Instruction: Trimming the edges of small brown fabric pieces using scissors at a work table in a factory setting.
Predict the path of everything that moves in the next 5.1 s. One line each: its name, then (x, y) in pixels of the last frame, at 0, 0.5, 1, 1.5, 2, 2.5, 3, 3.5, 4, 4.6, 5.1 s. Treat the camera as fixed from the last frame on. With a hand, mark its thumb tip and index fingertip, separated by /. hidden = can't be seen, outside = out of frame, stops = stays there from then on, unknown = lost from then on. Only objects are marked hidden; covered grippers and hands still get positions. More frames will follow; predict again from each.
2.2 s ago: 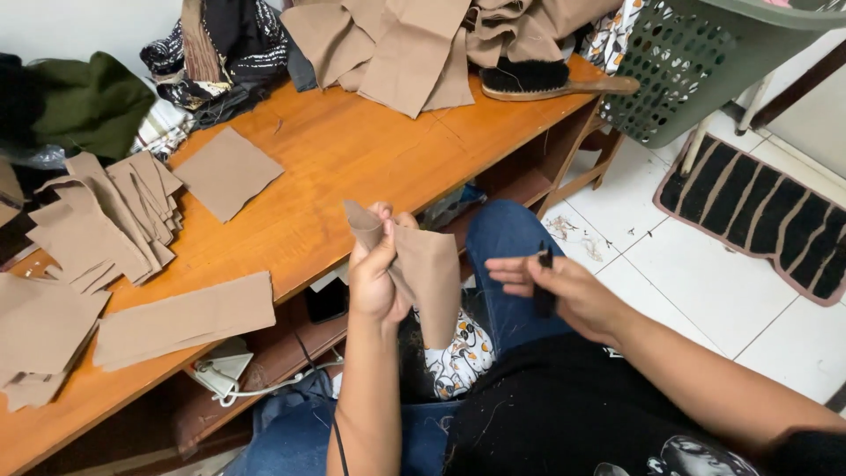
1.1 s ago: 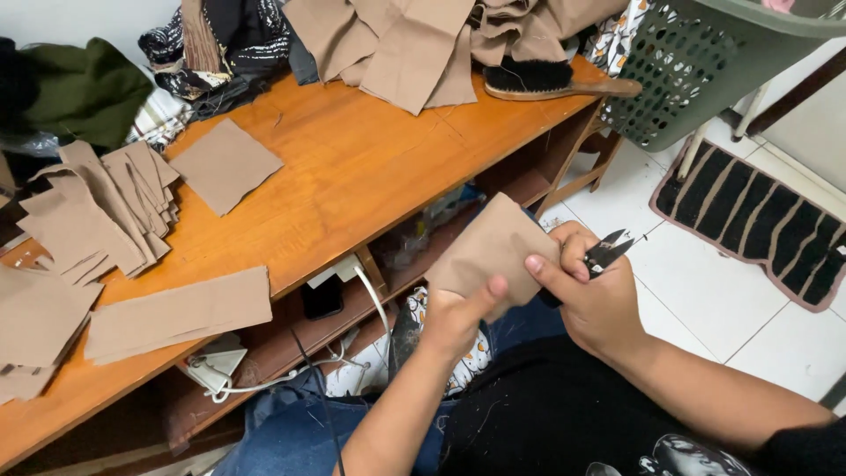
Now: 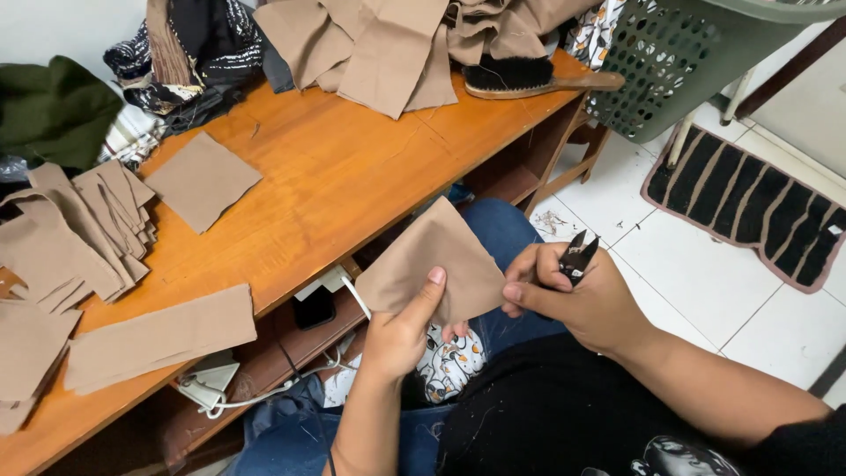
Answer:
brown fabric piece: (434, 264) (393, 260) (395, 267) (405, 266) (407, 266) (408, 265) (405, 267) (403, 268) (403, 265) (413, 267) (417, 267)
black thread snips: (574, 262) (552, 292) (520, 333) (525, 330) (522, 323) stops
left hand: (437, 271)/(465, 301) (474, 298)/(457, 315) (492, 289)/(470, 311) (496, 285)/(474, 308) (493, 284)/(471, 309) (489, 282)/(470, 309) (484, 287)/(465, 319) (480, 285)/(463, 323) (484, 288)/(464, 323) (487, 281)/(468, 316) (492, 282)/(473, 318)
right hand: (506, 290)/(569, 297) (558, 252)/(549, 305) (511, 288)/(514, 350) (519, 286)/(524, 348) (521, 282)/(525, 344) (517, 279)/(527, 340) (511, 275)/(517, 338) (512, 274)/(516, 335) (511, 270)/(520, 336) stops

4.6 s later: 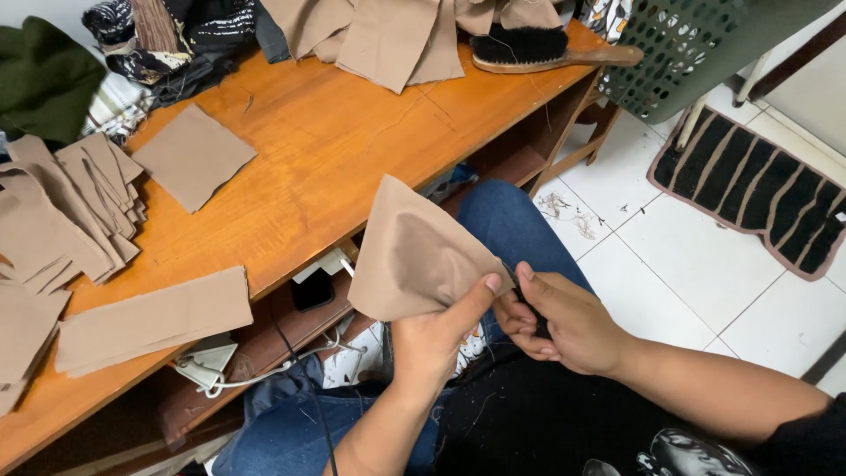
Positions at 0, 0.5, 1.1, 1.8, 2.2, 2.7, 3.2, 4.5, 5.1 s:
brown fabric piece: (416, 254) (421, 254) (428, 254) (428, 255) (434, 254) (435, 254) (436, 253) (428, 247) (399, 275)
black thread snips: (530, 307) (530, 307) (533, 303) (532, 302) (535, 305) (536, 304) (535, 301) (582, 225) (523, 277)
left hand: (496, 269)/(474, 306) (501, 271)/(479, 308) (508, 277)/(488, 308) (512, 271)/(491, 301) (511, 273)/(493, 309) (515, 270)/(498, 311) (517, 276)/(494, 317) (455, 257)/(444, 234) (475, 271)/(437, 216)
right hand: (520, 256)/(528, 322) (518, 255)/(531, 322) (525, 254)/(526, 319) (526, 254)/(530, 319) (524, 253)/(531, 319) (523, 251)/(534, 318) (525, 252)/(532, 317) (551, 216)/(540, 227) (532, 239)/(503, 279)

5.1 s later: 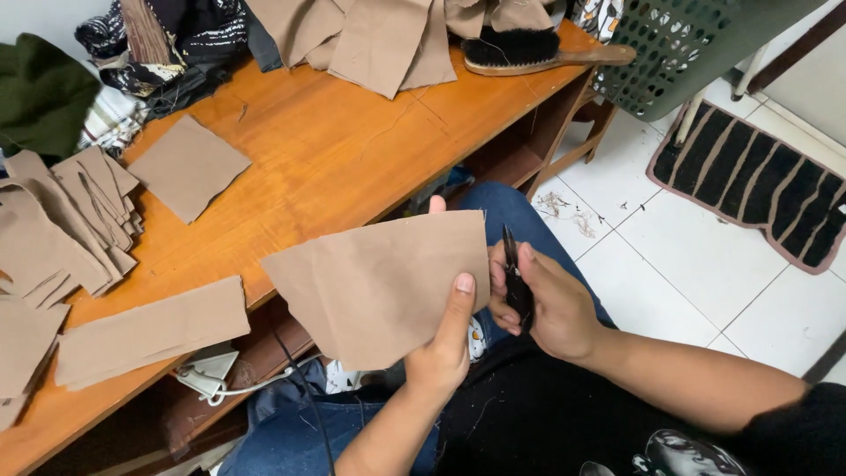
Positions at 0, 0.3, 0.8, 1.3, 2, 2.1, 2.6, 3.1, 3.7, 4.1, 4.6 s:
brown fabric piece: (390, 284) (405, 287) (415, 293) (422, 290) (432, 295) (433, 295) (424, 293) (432, 297) (423, 286) (404, 267) (407, 266)
black thread snips: (516, 283) (510, 284) (511, 281) (511, 281) (510, 270) (512, 270) (510, 283) (508, 287) (520, 265) (528, 275) (517, 285)
left hand: (465, 279)/(427, 224) (472, 281)/(458, 234) (470, 288)/(433, 230) (476, 284)/(441, 227) (479, 288)/(446, 229) (477, 290)/(446, 232) (476, 285)/(445, 225) (476, 289)/(448, 230) (475, 282)/(449, 223) (465, 265)/(476, 244) (485, 269)/(481, 322)
right hand: (523, 245)/(496, 285) (512, 241)/(491, 306) (520, 238)/(483, 293) (520, 234)/(495, 293) (525, 232)/(503, 289) (528, 230)/(502, 287) (517, 237)/(496, 290) (513, 235)/(460, 265) (525, 222)/(514, 276) (519, 233)/(519, 294) (504, 247)/(510, 306)

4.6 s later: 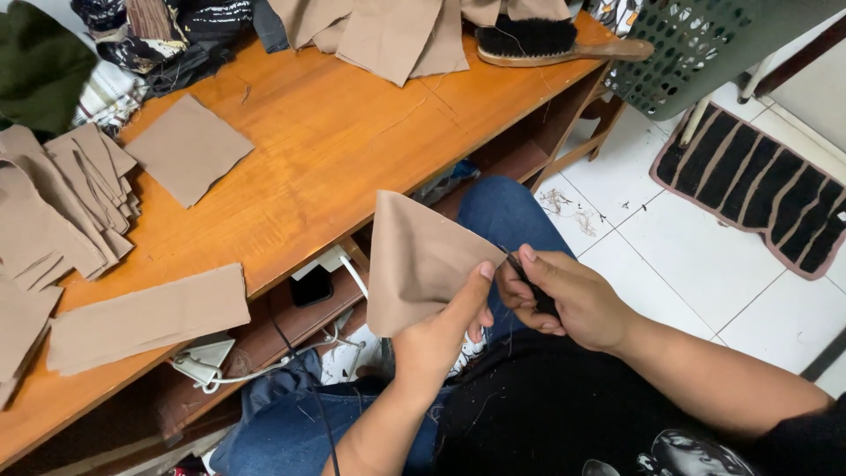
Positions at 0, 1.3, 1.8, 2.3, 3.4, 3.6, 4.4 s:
brown fabric piece: (419, 258) (418, 256) (415, 257) (417, 260) (414, 256) (441, 245) (466, 261)
black thread snips: (531, 282) (525, 283) (522, 275) (531, 246) (548, 243) (542, 233) (525, 206)
left hand: (500, 264)/(494, 319) (492, 264)/(473, 323) (489, 261)/(482, 324) (441, 255)/(444, 203) (391, 281)/(404, 185) (485, 281)/(459, 223) (436, 234)/(457, 223)
right hand: (519, 242)/(523, 303) (515, 242)/(524, 302) (518, 238)/(523, 299) (510, 243)/(490, 261) (528, 232)/(509, 258) (500, 238)/(505, 235) (494, 219)/(497, 216)

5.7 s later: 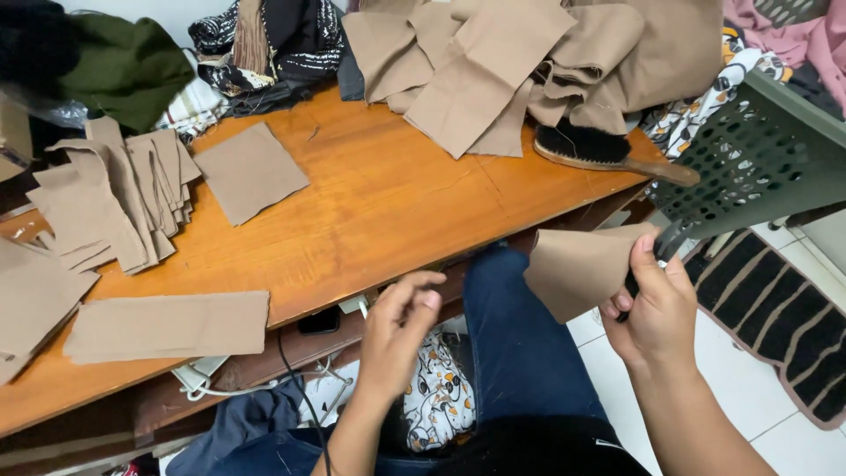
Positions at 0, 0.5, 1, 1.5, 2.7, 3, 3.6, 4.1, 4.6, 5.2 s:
brown fabric piece: (584, 264) (534, 310) (540, 314) (533, 327) (538, 328) (534, 328) (539, 336) (567, 348) (511, 341) (486, 400)
black thread snips: (657, 255) (605, 275) (617, 277) (610, 286) (602, 291) (604, 292) (626, 350) (649, 380) (579, 386) (563, 334)
left hand: (432, 297)/(445, 280) (492, 338)/(494, 329) (473, 325)/(482, 332) (482, 331)/(486, 336) (481, 329)/(489, 309) (473, 326)/(477, 316) (376, 300)/(391, 303) (410, 325)/(458, 344) (465, 350)/(486, 310) (495, 378)/(504, 376)
right hand: (644, 239)/(639, 243) (585, 262)/(583, 268) (599, 262)/(599, 273) (589, 274)/(586, 276) (582, 286)/(576, 282) (584, 285)/(581, 280) (602, 356)/(606, 354) (608, 398)/(592, 382) (552, 400)/(545, 394) (518, 350)/(519, 351)

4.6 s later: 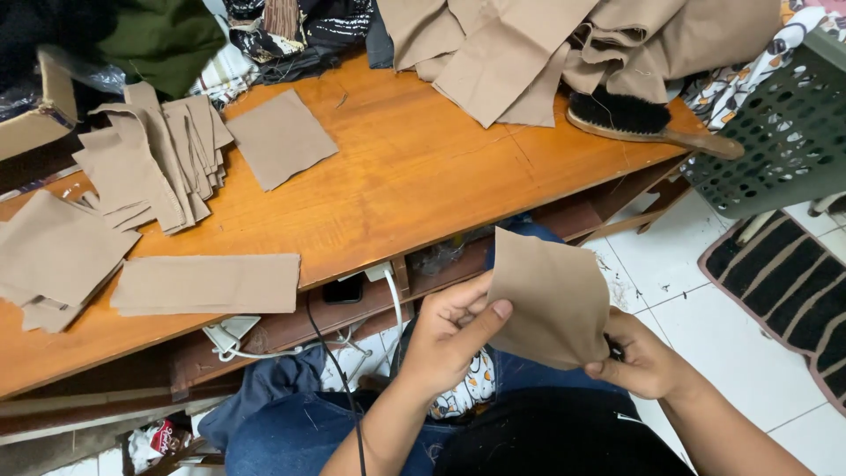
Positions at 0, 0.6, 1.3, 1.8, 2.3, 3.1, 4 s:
brown fabric piece: (549, 300) (522, 357) (489, 268) (474, 290) (506, 315) (453, 282) (436, 307)
black thread snips: (615, 349) (603, 296) (625, 276) (590, 324) (617, 329) (590, 345) (584, 381)
left hand: (506, 303)/(526, 267) (533, 334)/(542, 333) (350, 264)/(437, 217) (381, 253)/(446, 231) (480, 298)/(499, 276) (513, 310)/(535, 299) (513, 337)/(501, 332)
right hand: (586, 362)/(578, 357) (556, 310)/(555, 311) (584, 286)/(577, 265) (541, 341)/(539, 330) (577, 342)/(589, 350) (550, 347)/(558, 357) (557, 336)/(570, 390)

